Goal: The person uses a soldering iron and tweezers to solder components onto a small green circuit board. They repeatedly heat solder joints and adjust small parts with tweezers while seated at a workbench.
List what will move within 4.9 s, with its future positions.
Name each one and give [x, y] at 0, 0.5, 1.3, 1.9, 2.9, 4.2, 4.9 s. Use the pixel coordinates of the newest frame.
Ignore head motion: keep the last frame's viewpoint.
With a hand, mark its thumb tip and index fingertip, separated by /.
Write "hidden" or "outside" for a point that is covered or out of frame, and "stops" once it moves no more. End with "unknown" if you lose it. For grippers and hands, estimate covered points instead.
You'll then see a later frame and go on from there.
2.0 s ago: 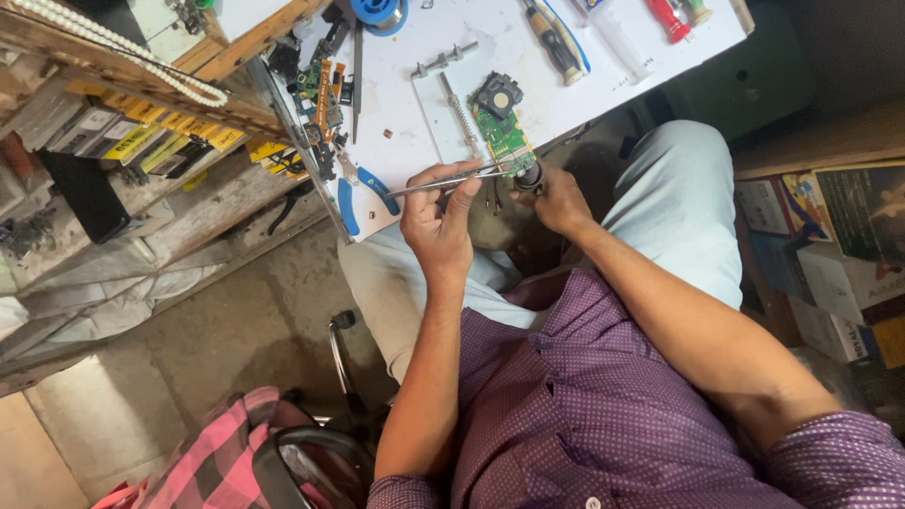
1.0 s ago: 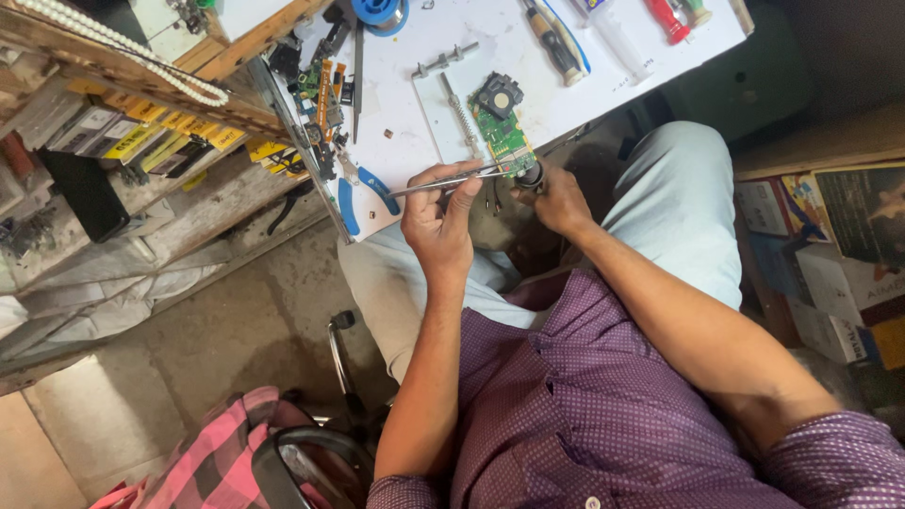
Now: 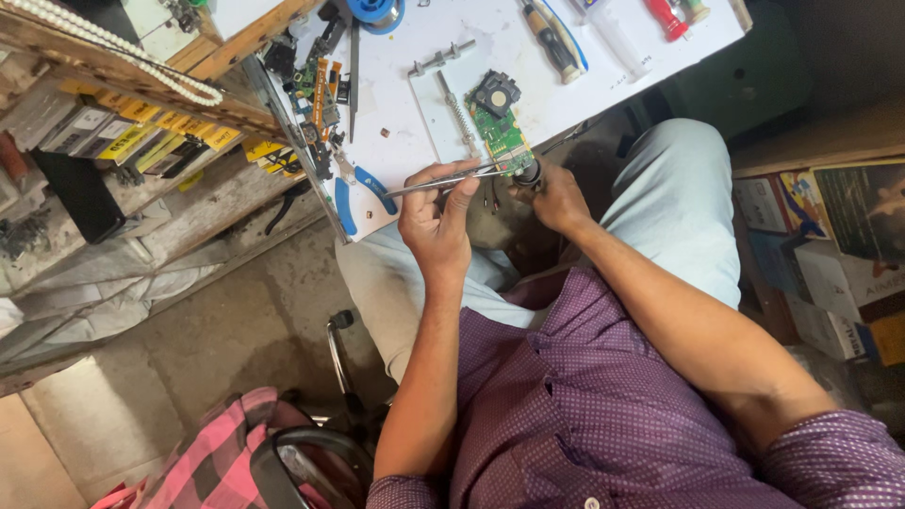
metal tweezers: [447, 180] [447, 180] [447, 180] [446, 180] [446, 180] [434, 186] [419, 189]
yellow and black hot air soldering tool: [527, 174] [529, 177] [525, 175] [526, 173] [523, 175] [553, 179] [738, 207]
left hand: [471, 182]/[451, 166] [471, 181]/[451, 166] [470, 182]/[450, 166] [471, 181]/[451, 166] [470, 182]/[450, 166] [456, 185]/[437, 172] [445, 189]/[428, 174]
right hand: [509, 190]/[512, 158] [508, 191]/[514, 160] [500, 189]/[508, 165] [502, 186]/[509, 164] [501, 189]/[508, 162] [525, 203]/[535, 184] [741, 237]/[726, 185]

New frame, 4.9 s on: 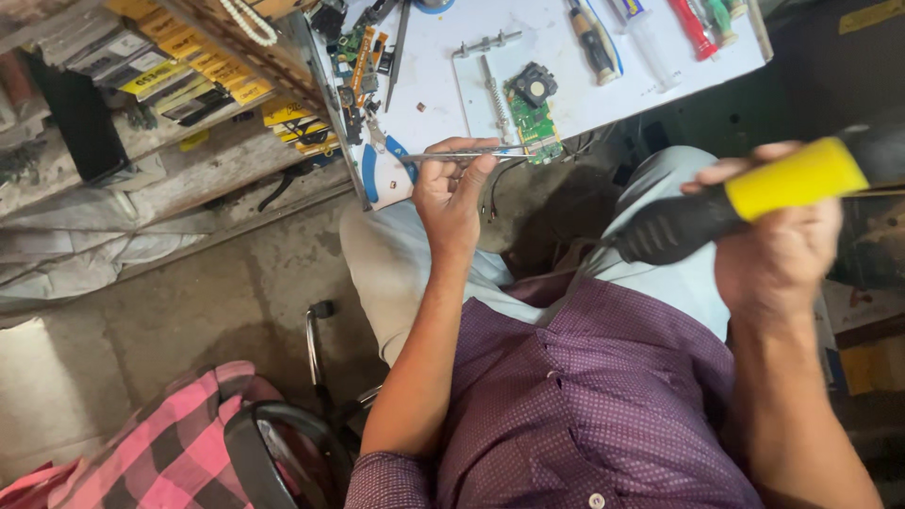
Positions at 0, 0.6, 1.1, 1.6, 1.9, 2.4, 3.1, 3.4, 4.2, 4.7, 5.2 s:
metal tweezers: [461, 154] [463, 154] [460, 152] [464, 150] [437, 130] [488, 167] [477, 169] [471, 168] [443, 141] [449, 104] [497, 142]
yellow and black hot air soldering tool: [778, 187] [787, 187] [796, 187] [658, 170] [580, 212] [557, 221] [553, 222] [555, 222] [631, 164] [613, 172] [568, 209]
left hand: [487, 157]/[472, 142] [488, 158]/[472, 142] [487, 157]/[471, 142] [488, 152]/[471, 138] [467, 138]/[442, 117] [526, 174]/[508, 155] [513, 177]/[492, 155] [508, 175]/[487, 155] [456, 145]/[441, 137] [462, 107]/[448, 104] [500, 152]/[485, 143]

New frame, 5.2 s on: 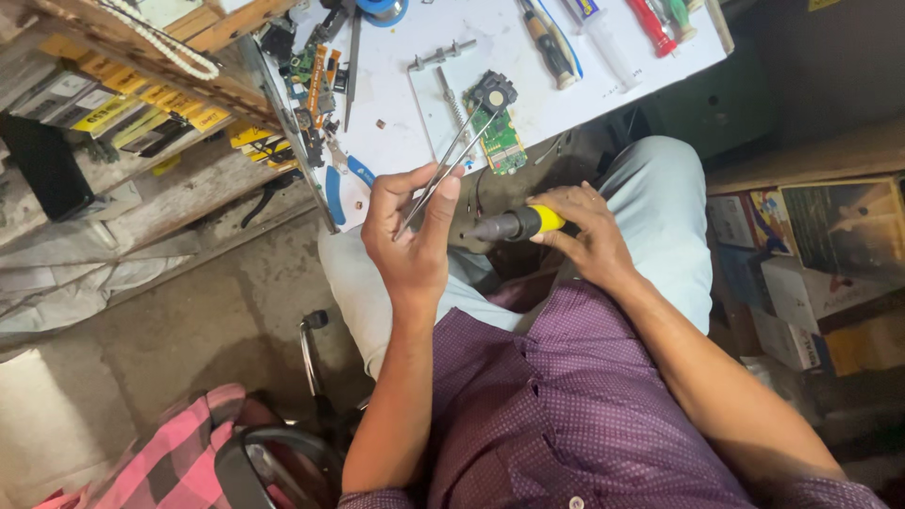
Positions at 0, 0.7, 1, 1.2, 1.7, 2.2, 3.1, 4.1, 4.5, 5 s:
metal tweezers: [445, 170] [408, 167] [366, 165] [395, 173] [386, 182] [409, 162] [411, 161] [427, 175] [431, 176] [436, 175]
yellow and black hot air soldering tool: [534, 221] [538, 216] [606, 199] [577, 199] [533, 186] [522, 182] stops
left hand: [449, 181]/[434, 171] [408, 182]/[391, 170] [372, 175]/[362, 166] [385, 183]/[378, 179] [378, 183]/[377, 170] [421, 160]/[405, 150] [428, 161]/[409, 152] [445, 177]/[424, 164] [453, 178]/[435, 166] [456, 175]/[440, 163]
right hand: [534, 239]/[534, 202] [537, 236]/[539, 198] [560, 211]/[576, 186] [543, 216]/[550, 195] [507, 190]/[518, 171] [504, 184]/[507, 169] [491, 182]/[498, 164] [493, 181]/[499, 166] [492, 181]/[500, 167] [492, 185]/[507, 172]

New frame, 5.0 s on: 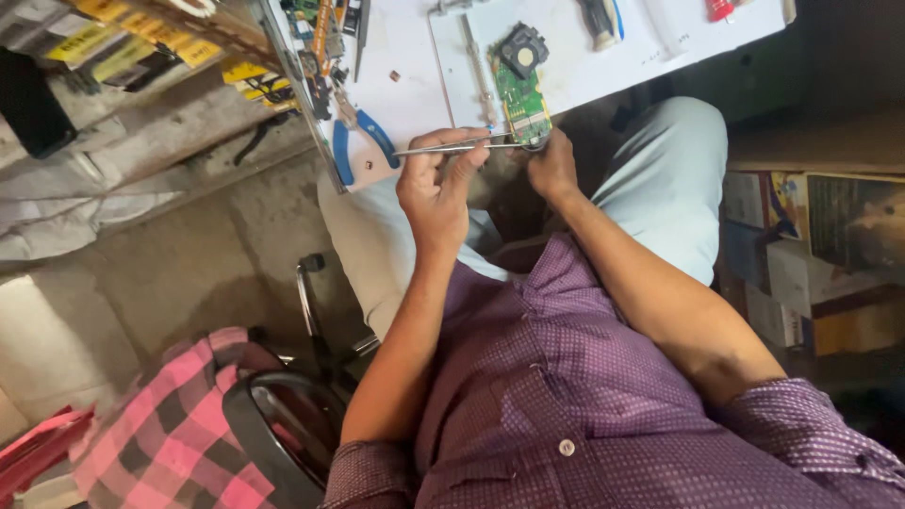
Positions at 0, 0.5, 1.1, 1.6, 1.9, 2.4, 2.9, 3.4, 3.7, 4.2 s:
metal tweezers: [457, 146] [459, 146] [459, 146] [457, 150] [474, 183] [479, 199] [488, 214] [502, 229] [511, 231] [520, 230]
left hand: [479, 148]/[461, 133] [484, 151]/[465, 133] [484, 151]/[463, 134] [481, 154]/[464, 142] [485, 186]/[468, 178] [494, 199]/[477, 194] [500, 220]/[485, 208] [496, 238]/[479, 235] [505, 240]/[501, 217] [514, 239]/[522, 215]

